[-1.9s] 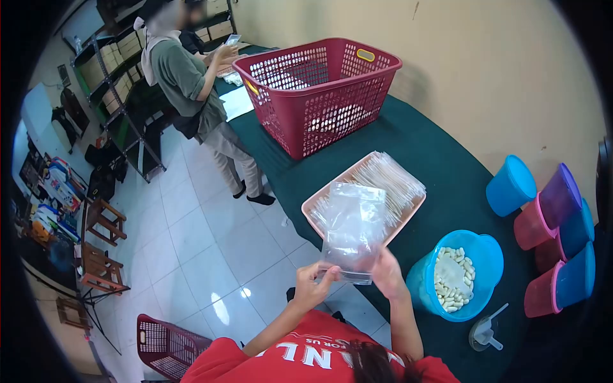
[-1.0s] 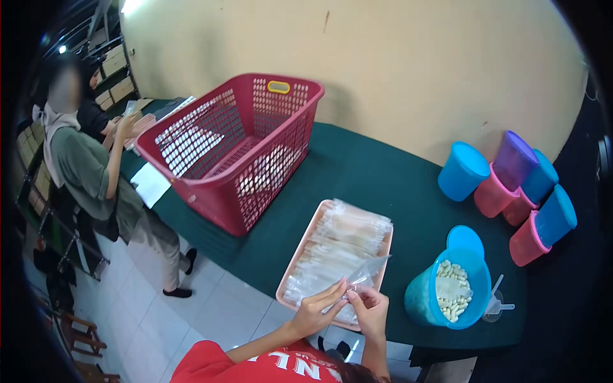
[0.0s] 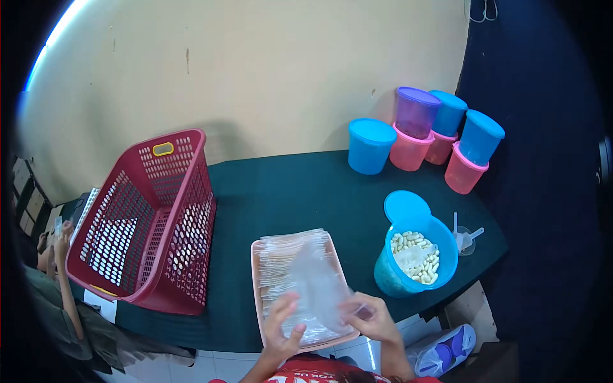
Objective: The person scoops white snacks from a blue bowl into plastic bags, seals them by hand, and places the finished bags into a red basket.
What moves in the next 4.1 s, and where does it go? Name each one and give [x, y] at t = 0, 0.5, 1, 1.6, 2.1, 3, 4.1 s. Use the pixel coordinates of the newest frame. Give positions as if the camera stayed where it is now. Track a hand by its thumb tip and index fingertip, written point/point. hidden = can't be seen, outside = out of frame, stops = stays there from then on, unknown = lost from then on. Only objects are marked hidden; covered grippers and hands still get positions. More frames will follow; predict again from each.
clear plastic zip bag: [324, 285] [355, 312] [413, 294] [416, 281] [431, 271] [415, 280] [415, 271]
translucent plastic scoop: [414, 257] [414, 257] [414, 257] [414, 257] [414, 257] [411, 235] [421, 265]
left hand: [305, 322]/[297, 299] [322, 299]/[308, 281] [365, 289]/[356, 293] [444, 299]/[442, 268] [441, 281]/[428, 254] [432, 295]/[410, 263] [435, 282]/[399, 256]
right hand: [342, 317]/[338, 304] [385, 330]/[379, 319] [442, 293]/[434, 287] [437, 272]/[429, 262] [444, 249]/[438, 237] [420, 237]/[419, 232] [420, 254]/[421, 257]

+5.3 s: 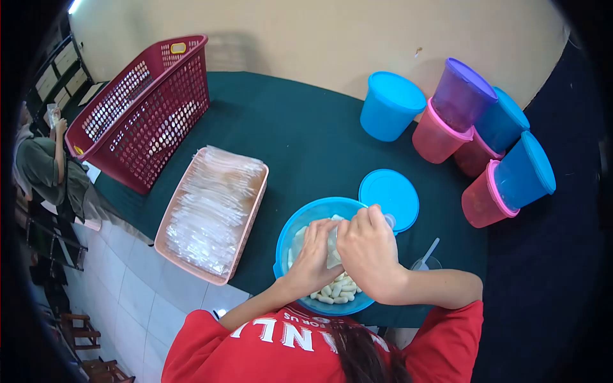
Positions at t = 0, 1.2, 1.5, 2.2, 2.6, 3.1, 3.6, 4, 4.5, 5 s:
clear plastic zip bag: [328, 251] [318, 259] [298, 242] [354, 249] [344, 249] [321, 261] [342, 292] [292, 319] [158, 289] [116, 301]
translucent plastic scoop: [345, 241] [337, 284] [329, 283] [411, 227] [385, 243] [361, 257] [366, 256] stops
left hand: [345, 264]/[340, 221] [327, 292]/[316, 233] [317, 272]/[289, 212] [365, 283]/[356, 218] [358, 279]/[346, 225] [270, 231]/[325, 214] [321, 315]/[325, 274] [266, 328]/[259, 307] [148, 290]/[144, 283] [110, 299]/[108, 295]
right hand: [358, 238]/[360, 234] [344, 292]/[337, 266] [349, 293]/[336, 263] [430, 261]/[429, 198] [407, 263]/[415, 221] [350, 281]/[356, 244] [363, 287]/[356, 267] [317, 325]/[319, 307] [176, 284]/[170, 281] [120, 293]/[118, 289]

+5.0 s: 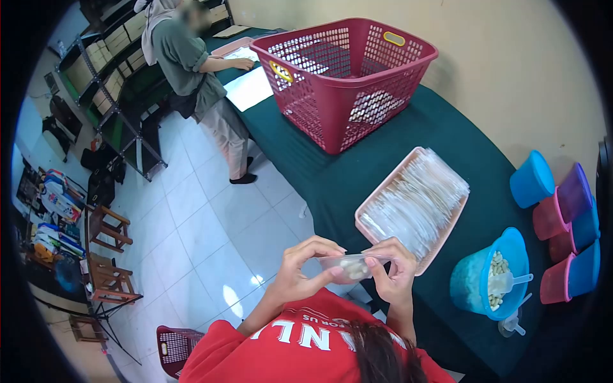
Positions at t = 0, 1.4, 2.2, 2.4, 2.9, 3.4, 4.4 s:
clear plastic zip bag: [352, 267] [392, 229] [387, 196] [385, 181] [373, 177] [435, 184] [344, 109]
left hand: [336, 262]/[338, 257] [408, 205]/[407, 204] [397, 164]/[396, 162] [390, 164]/[386, 161] [376, 157]/[376, 157] [348, 152]/[355, 144] [350, 186]/[356, 192]
right hand: [366, 258]/[368, 254] [422, 207]/[424, 205] [420, 169]/[417, 171] [406, 153]/[410, 149] [361, 165]/[376, 158] [425, 181]/[435, 183] [363, 224]/[386, 211]

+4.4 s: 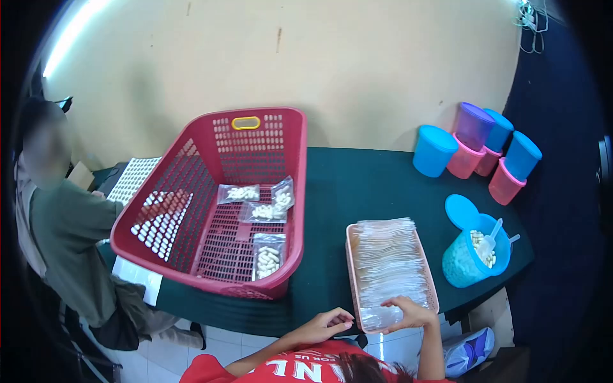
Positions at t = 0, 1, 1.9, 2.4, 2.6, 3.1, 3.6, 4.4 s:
clear plastic zip bag: hidden hidden hidden hidden hidden [425, 312] [448, 321] [498, 273]
left hand: [349, 326]/[352, 321] [390, 332]/[387, 323] [385, 332]/[386, 328] [387, 315]/[390, 309] [388, 320]/[390, 315] [404, 322]/[419, 312] [432, 339]/[443, 325] [476, 272]/[477, 269]
right hand: [382, 334]/[382, 306] [378, 318]/[380, 300] [399, 292]/[399, 289] [401, 297]/[405, 296] [401, 301]/[405, 298] [443, 316]/[446, 309] [467, 335]/[472, 318] [513, 278]/[516, 275]

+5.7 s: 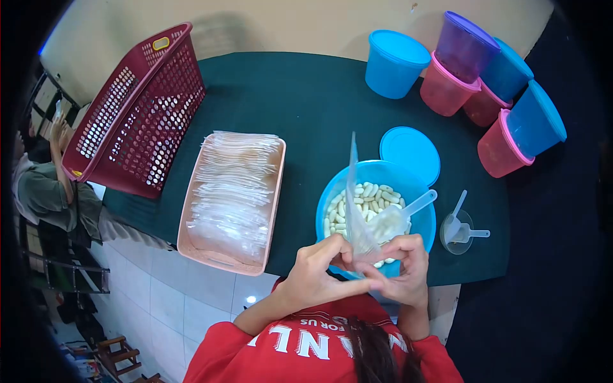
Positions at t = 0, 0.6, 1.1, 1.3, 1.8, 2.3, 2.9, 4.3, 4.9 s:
translucent plastic scoop: [396, 219] [396, 219] [396, 219] [396, 219] [396, 219] [396, 219] [396, 220] [362, 225] [379, 204]
clear plastic zip bag: [357, 211] [432, 217] [422, 226] [423, 230] [402, 252] [371, 232] [326, 246] [323, 298] [351, 278]
left hand: [372, 278]/[350, 263] [422, 283]/[410, 284] [391, 229]/[383, 196] [386, 230]/[379, 205] [350, 238]/[340, 248] [328, 224]/[295, 194] [327, 274]/[340, 226] [330, 324]/[331, 281] [375, 295]/[343, 259]
right hand: [361, 265]/[386, 247] [428, 253]/[439, 225] [445, 253]/[437, 241] [443, 262]/[447, 237] [430, 275]/[420, 252] [411, 247]/[406, 224] [398, 248]/[392, 238] [372, 230]/[377, 226] [404, 209]/[410, 211]

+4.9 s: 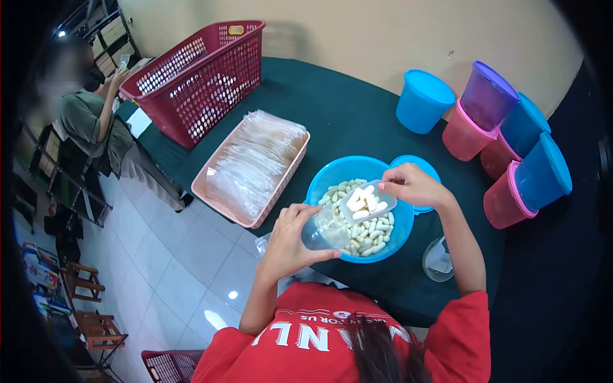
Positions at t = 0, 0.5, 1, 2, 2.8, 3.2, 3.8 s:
translucent plastic scoop: [370, 200] [353, 213] [369, 194] [358, 232] [379, 197] [394, 193] [363, 218]
clear plastic zip bag: [321, 230] [344, 233] [272, 233] [281, 198] [330, 193] [332, 194] [274, 211]
left hand: [337, 255]/[319, 211] [358, 254]/[343, 216] [240, 229]/[285, 192] [294, 211]/[293, 179] [341, 222]/[337, 172] [339, 222]/[336, 170] [220, 184]/[279, 172]
right hand: [381, 187]/[387, 195] [374, 210]/[378, 210] [391, 197]/[385, 185] [367, 212]/[370, 222] [395, 164]/[402, 175] [408, 164]/[414, 178] [378, 202]/[377, 198]

